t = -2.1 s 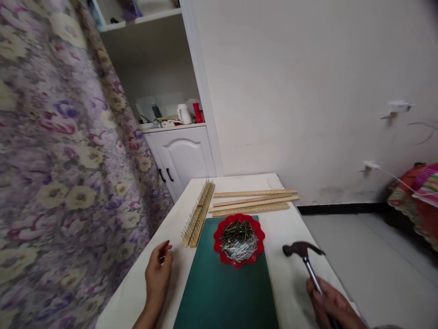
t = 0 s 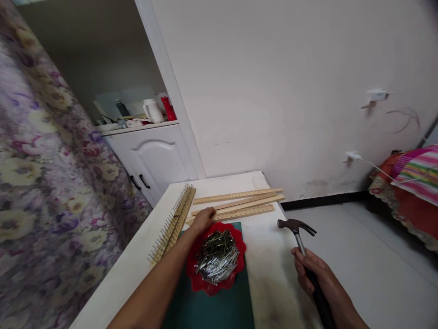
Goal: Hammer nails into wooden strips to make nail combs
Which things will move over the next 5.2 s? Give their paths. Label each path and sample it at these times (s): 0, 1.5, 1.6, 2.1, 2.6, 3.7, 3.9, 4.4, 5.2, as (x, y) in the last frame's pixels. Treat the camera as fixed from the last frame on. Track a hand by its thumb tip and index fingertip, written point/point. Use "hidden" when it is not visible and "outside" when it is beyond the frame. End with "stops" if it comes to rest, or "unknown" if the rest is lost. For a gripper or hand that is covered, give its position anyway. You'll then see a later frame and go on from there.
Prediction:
claw hammer with black grip: (306, 259) (324, 293) (324, 292) (334, 309) (322, 310) (302, 291) (302, 290) (299, 297) (290, 321)
wooden strip with dot marks: (234, 214) outside outside outside outside outside stops
dark metal nail: hidden hidden hidden hidden hidden hidden hidden (222, 279) (271, 328)
left hand: (213, 221)/(215, 216) outside outside outside outside (213, 254)/(215, 252) (212, 253)/(216, 251) (220, 283)/(223, 276) (269, 323)/(267, 311)
right hand: (297, 251)/(294, 254) (308, 274)/(306, 271) (307, 274)/(305, 270) (315, 288)/(311, 284) (306, 292)/(303, 287) (290, 283)/(288, 281) (290, 281)/(288, 281) (283, 292)/(286, 289) (276, 318)/(276, 311)

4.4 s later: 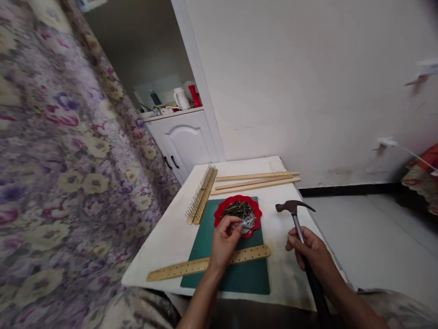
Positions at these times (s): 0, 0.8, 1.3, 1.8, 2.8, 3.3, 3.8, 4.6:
claw hammer with black grip: (301, 241) (292, 254) (288, 259) (291, 259) (291, 259) (283, 271) (280, 271) (282, 258)
dark metal nail: (242, 222) (277, 253) (275, 252) (252, 249) (258, 250) stops
left hand: (240, 226)/(241, 222) (275, 250)/(274, 243) (274, 254)/(271, 250) (256, 249)/(255, 248) (256, 249)/(258, 249) (256, 251)/(260, 250) (256, 251)/(259, 251) (229, 218)/(231, 218)
right hand: (289, 236)/(291, 237) (281, 250)/(282, 249) (276, 252)/(278, 255) (279, 248)/(282, 249) (281, 253)/(280, 250) (279, 273)/(271, 251) (277, 275)/(271, 254) (278, 260)/(274, 243)

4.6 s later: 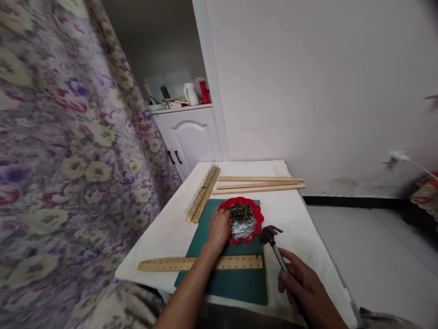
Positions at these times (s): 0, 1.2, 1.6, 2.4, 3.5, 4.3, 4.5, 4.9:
claw hammer with black grip: (284, 268) (291, 274) (293, 271) (292, 272) (288, 295) (291, 261) stops
dark metal nail: hidden (274, 272) (256, 264) (259, 263) stops
left hand: (230, 219)/(232, 220) (272, 274)/(271, 274) (255, 264)/(254, 265) (257, 264)/(260, 268) (256, 266)/(258, 270) (233, 219)/(238, 218) (232, 211)/(236, 208) (234, 211)/(237, 210)
right hand: (280, 269)/(276, 251) (280, 269)/(277, 258) (284, 263)/(281, 257) (285, 264)/(281, 258) (285, 299)/(275, 289) (287, 259)/(281, 252) (286, 258)/(280, 251) (286, 256)/(279, 250)

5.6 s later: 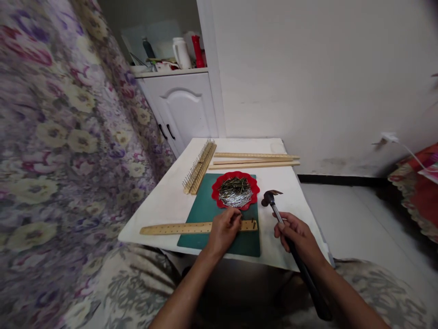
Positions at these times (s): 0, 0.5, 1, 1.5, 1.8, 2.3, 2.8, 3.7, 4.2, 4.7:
claw hammer with black grip: (284, 228) (285, 229) (279, 234) (270, 242) (270, 243) (278, 227) (278, 228) (282, 231) stops
left hand: (239, 218)/(242, 218) (242, 220)/(245, 222) (245, 220)/(247, 220) (245, 221)/(247, 225) (245, 222)/(246, 226) (224, 195)/(228, 194) (222, 191)/(224, 193) (238, 231)/(244, 233) (243, 230)/(250, 231) (245, 226)/(247, 227)
right hand: (279, 222)/(274, 217) (279, 224)/(275, 219) (276, 232)/(268, 225) (266, 239)/(259, 231) (266, 242)/(259, 233) (275, 225)/(269, 218) (274, 226)/(268, 220) (277, 226)/(272, 219) (276, 226)/(271, 221) (276, 231)/(269, 224)

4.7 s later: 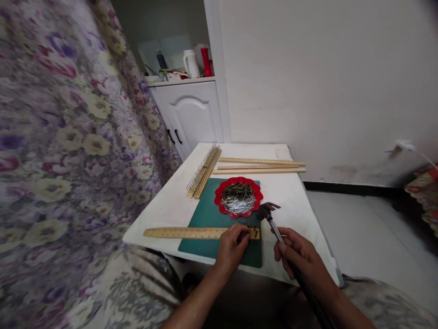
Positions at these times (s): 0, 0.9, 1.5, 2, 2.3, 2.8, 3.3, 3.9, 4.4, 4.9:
claw hammer with black grip: (283, 243) (275, 258) (283, 241) (281, 236) (280, 235) (281, 234) (283, 237) (284, 239) (282, 240) (271, 245)
left hand: (247, 234)/(249, 235) (248, 236)/(249, 240) (237, 237)/(237, 229) (231, 205)/(234, 205) (235, 190)/(237, 189) (231, 190)/(234, 191) (236, 223)/(239, 227) (240, 225)/(242, 230) (244, 225)/(246, 220) (245, 224)/(246, 228)
right hand: (278, 241)/(271, 233) (271, 261)/(263, 250) (280, 240)/(273, 231) (280, 236)/(273, 229) (277, 235)/(271, 228) (277, 233)/(271, 227) (279, 235)/(272, 227) (279, 237)/(272, 229) (277, 237)/(271, 230) (267, 245)/(260, 235)

